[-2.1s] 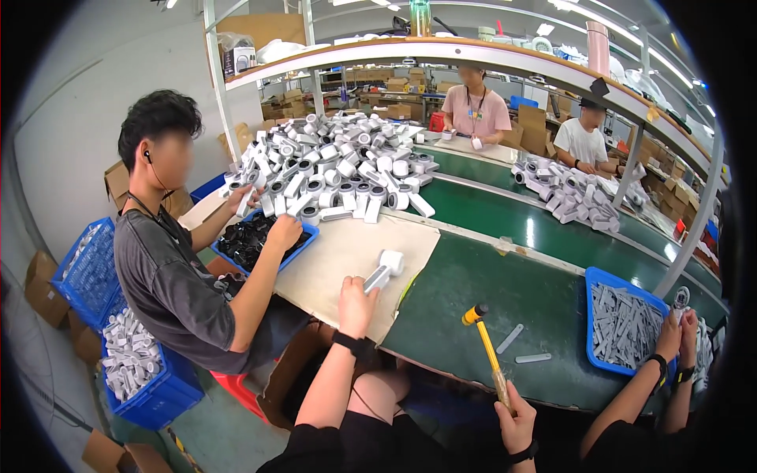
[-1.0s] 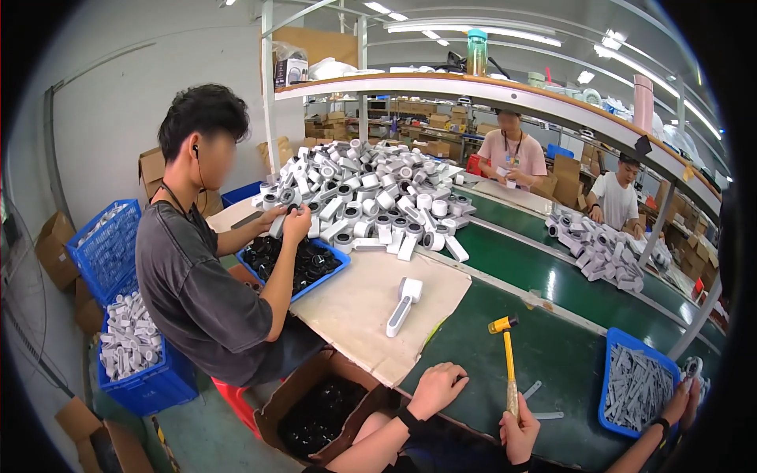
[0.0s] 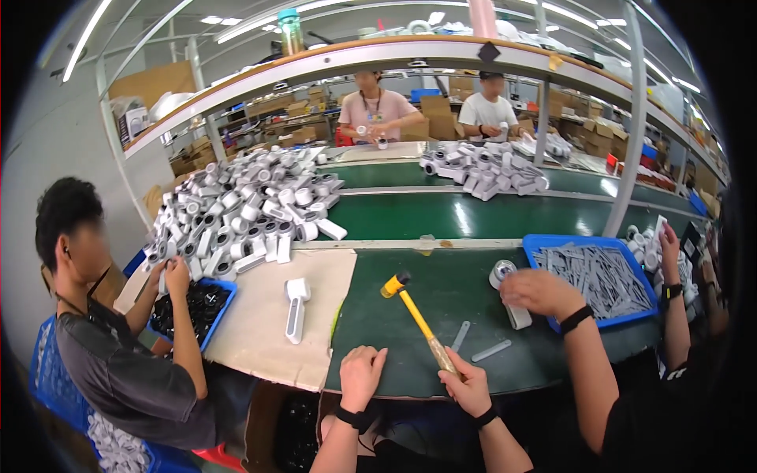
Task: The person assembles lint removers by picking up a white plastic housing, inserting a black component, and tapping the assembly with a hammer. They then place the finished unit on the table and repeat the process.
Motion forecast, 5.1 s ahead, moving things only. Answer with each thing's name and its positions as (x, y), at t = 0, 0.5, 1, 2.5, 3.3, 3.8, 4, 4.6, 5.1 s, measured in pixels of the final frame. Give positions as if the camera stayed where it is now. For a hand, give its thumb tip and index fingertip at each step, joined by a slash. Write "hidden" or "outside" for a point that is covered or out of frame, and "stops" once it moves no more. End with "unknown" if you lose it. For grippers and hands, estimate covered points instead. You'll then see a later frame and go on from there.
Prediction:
yellow-handled mallet: (421, 323) (526, 322) (558, 323) (421, 365) (406, 372) (398, 370) (404, 358) (394, 375) (412, 366)
white lint remover housing: (511, 293) (511, 293) (504, 278) (363, 356) stops
left hand: (385, 352)/(374, 362) (504, 337)/(497, 326) (529, 313)/(520, 292) (368, 370)/(357, 359) (370, 367)/(359, 358) (363, 375)/(350, 366) stops
right hand: (440, 376)/(444, 348) (507, 400)/(511, 364) (538, 418)/(540, 389) (460, 414)/(459, 387) (455, 413)/(446, 388) (446, 415)/(438, 391) (449, 415)/(440, 389) (444, 422)/(431, 401) (458, 411)/(448, 389)

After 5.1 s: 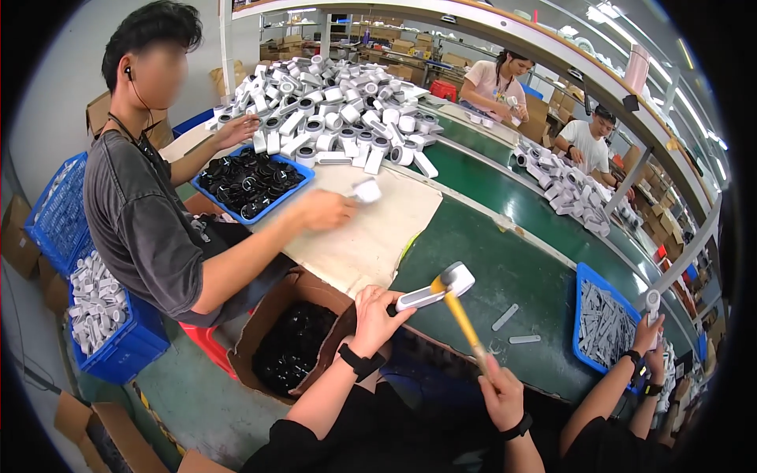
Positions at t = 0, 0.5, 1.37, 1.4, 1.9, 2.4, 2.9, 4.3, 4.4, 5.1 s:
yellow-handled mallet: (465, 322) (475, 319) (479, 311) (467, 316) (451, 321) (432, 329) (459, 321) (527, 351) (533, 356) (529, 351)
white lint remover housing: (433, 290) (434, 289) (426, 291) (425, 292) (423, 292) (427, 290) (426, 292) (364, 198) stops
white lint remover housing: hidden hidden hidden hidden hidden hidden hidden (564, 309) (564, 309) (510, 264)
left hand: (412, 312)/(404, 299) (412, 309)/(404, 297) (408, 310)/(400, 300) (408, 310)/(401, 300) (409, 309)/(398, 301) (408, 311)/(395, 301) (408, 311)/(400, 298) (528, 344)/(540, 323) (534, 352)/(546, 329) (475, 273)/(481, 261)
right hand: (482, 380)/(488, 356) (490, 373)/(498, 347) (484, 377)/(497, 349) (485, 375)/(499, 349) (471, 383)/(477, 357) (462, 387)/(467, 361) (473, 380)/(480, 355) (505, 408)/(530, 389) stops

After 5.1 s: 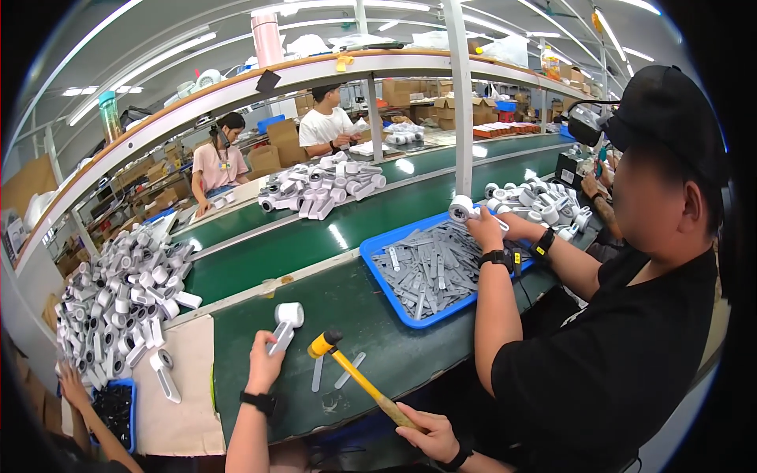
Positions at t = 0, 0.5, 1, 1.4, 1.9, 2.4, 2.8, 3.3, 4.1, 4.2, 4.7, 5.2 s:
yellow-handled mallet: (360, 380) (300, 413) (297, 421) (295, 399) (286, 413) (283, 425) (278, 424) (279, 433) (279, 424) (279, 422) (283, 408) (307, 398)
white lint remover housing: (284, 328) (250, 400) (249, 403) (243, 406) (242, 407) (242, 410) (242, 413) (243, 408) (248, 407) (248, 407) (252, 404) (239, 402)
left hand: (279, 352)/(271, 341) (254, 426)/(239, 406) (258, 429)/(243, 415) (260, 420)/(250, 413) (263, 418)/(253, 414) (264, 423)/(248, 419) (264, 427)/(250, 423) (265, 424)/(250, 426) (262, 429)/(248, 427) (260, 431)/(246, 428) (261, 429)/(246, 425) (225, 421)/(240, 410)
right hand: (398, 431)/(399, 401) (354, 454)/(345, 425) (354, 460)/(344, 435) (354, 437)/(336, 413) (349, 436)/(324, 420) (345, 443)/(322, 426) (345, 447)/(319, 431) (345, 449)/(317, 436) (343, 445)/(320, 431) (340, 445)/(318, 431) (343, 438)/(323, 419) (362, 436)/(351, 411)

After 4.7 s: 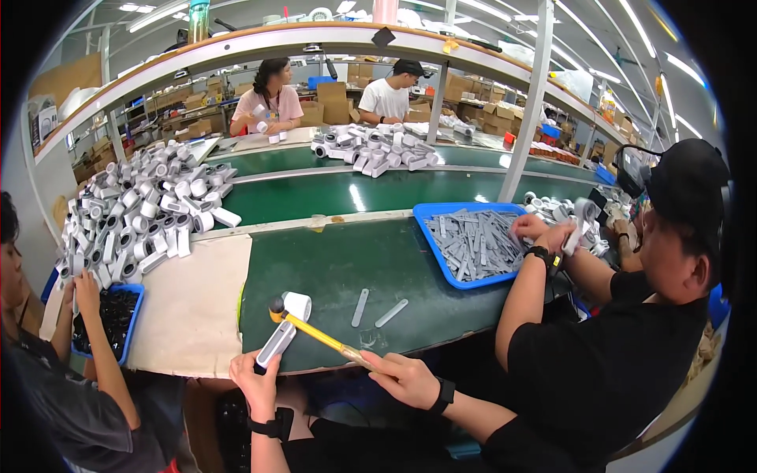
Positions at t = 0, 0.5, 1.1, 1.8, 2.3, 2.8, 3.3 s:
yellow-handled mallet: (322, 337) (348, 331) (310, 349) (299, 365) (317, 327) (333, 319) (281, 288)
white lint remover housing: (284, 330) (278, 323) (275, 333) (278, 328) (277, 330) (240, 305) (197, 300)
left hand: (277, 362)/(263, 355) (248, 345)/(265, 336) (275, 354)/(264, 351) (278, 355)/(263, 350) (275, 355)/(263, 348) (226, 328)/(217, 316) (251, 302)/(244, 289)
right hand: (374, 378)/(362, 354) (393, 379)/(389, 351) (371, 383)/(354, 360) (363, 396)/(345, 376) (368, 370)/(357, 346) (371, 362)/(367, 335) (314, 332)/(307, 305)

